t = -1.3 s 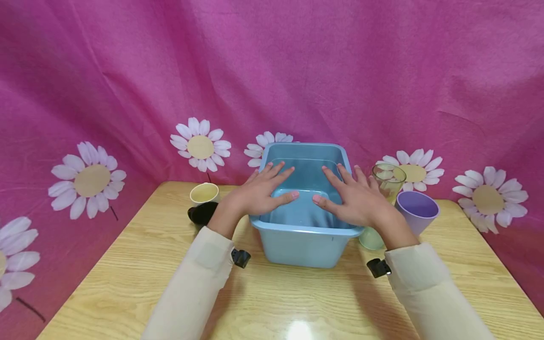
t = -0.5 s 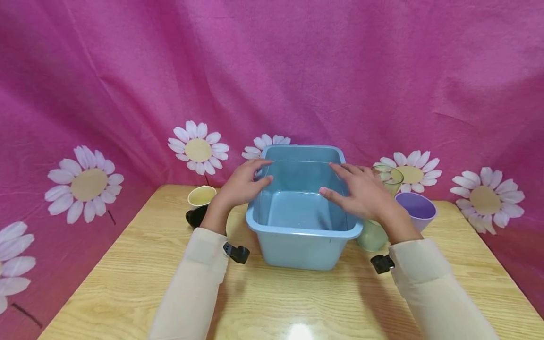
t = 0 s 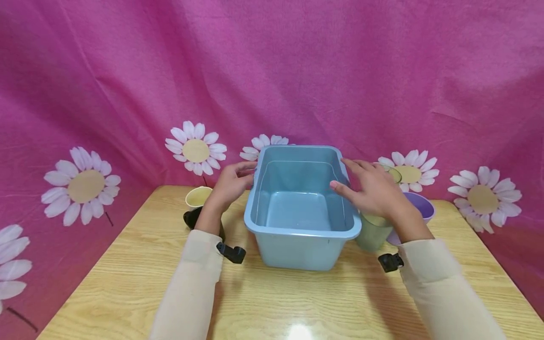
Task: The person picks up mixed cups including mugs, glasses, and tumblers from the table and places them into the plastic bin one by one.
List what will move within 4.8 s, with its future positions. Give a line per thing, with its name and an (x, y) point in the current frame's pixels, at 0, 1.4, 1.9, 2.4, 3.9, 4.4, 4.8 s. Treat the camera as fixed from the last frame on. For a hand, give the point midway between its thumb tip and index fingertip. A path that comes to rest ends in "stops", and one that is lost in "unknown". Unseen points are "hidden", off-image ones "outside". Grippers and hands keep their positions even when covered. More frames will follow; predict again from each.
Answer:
purple plastic cup: (418, 212) (418, 212) (418, 212) (406, 218) (409, 220) (415, 200) (413, 187)
left hand: (262, 170) (258, 177) stops
right hand: (338, 171) (394, 182) (400, 194) (401, 203) (402, 202) (408, 182) (406, 168)

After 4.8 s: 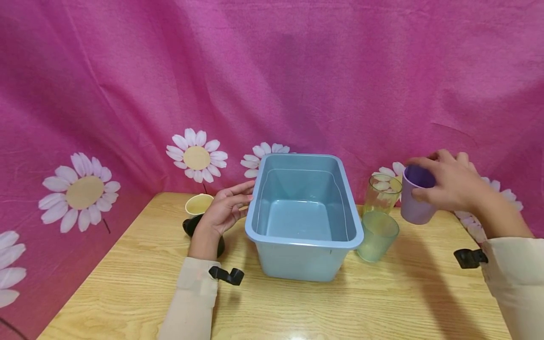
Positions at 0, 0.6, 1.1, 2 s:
purple plastic cup: (418, 195) (403, 177) (382, 162) (349, 162)
right hand: (407, 177) (392, 159) (370, 145) (337, 147)

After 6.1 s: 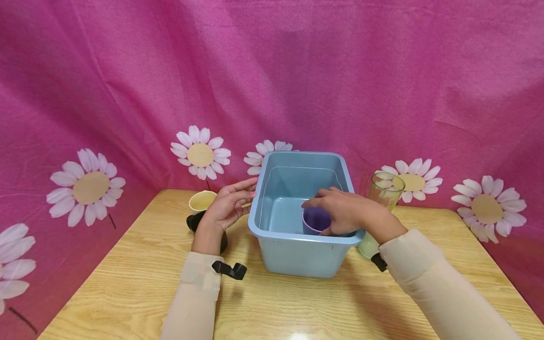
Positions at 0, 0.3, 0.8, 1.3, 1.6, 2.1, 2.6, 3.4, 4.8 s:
frosted pale green tumbler: (369, 246) (369, 246) (369, 246) (369, 246) (369, 246) (369, 246) (369, 246) (372, 233) (377, 230)
right hand: (312, 220) (310, 216) (316, 205) (328, 196) (336, 193) (354, 193) (363, 203) (367, 220) (373, 218)

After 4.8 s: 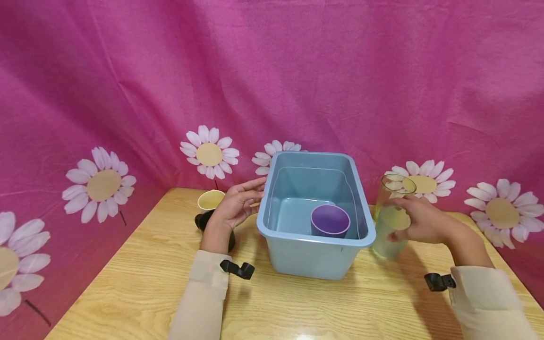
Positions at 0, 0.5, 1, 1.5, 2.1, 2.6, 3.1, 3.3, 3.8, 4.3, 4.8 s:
frosted pale green tumbler: (391, 232) (394, 224) (395, 212) (398, 193) (398, 176) (390, 169) (375, 168) (370, 168) (353, 166) (339, 171) (334, 179)
right hand: (383, 220) (384, 211) (385, 199) (389, 183) (387, 165) (378, 158) (365, 157) (360, 157) (344, 160) (332, 166) (328, 172)

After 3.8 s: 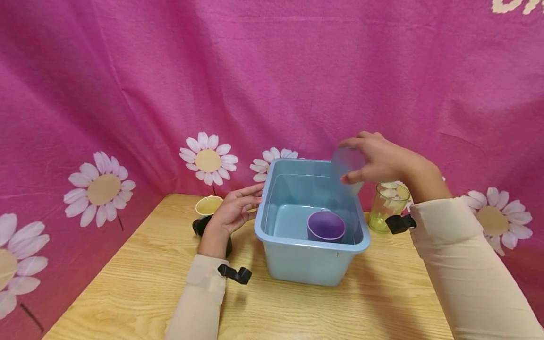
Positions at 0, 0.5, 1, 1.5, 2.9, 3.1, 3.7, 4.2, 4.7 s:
frosted pale green tumbler: (348, 172) (335, 177) (330, 185) (331, 192) (326, 201) (326, 201) (326, 205) stops
right hand: (340, 166) (329, 173) (325, 178) (326, 186) (324, 203) stops

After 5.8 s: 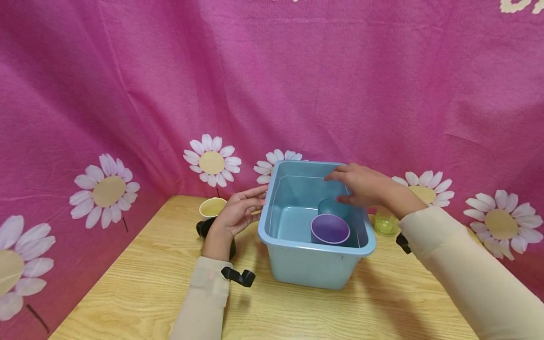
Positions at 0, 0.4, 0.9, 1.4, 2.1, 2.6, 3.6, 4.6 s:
clear yellow-green glass: (387, 221) (387, 221) (387, 221) (387, 221) (387, 221) (390, 211) (389, 209) (392, 207)
right hand: (332, 190) (343, 186) (362, 183) (376, 184) (382, 190) (385, 194) stops

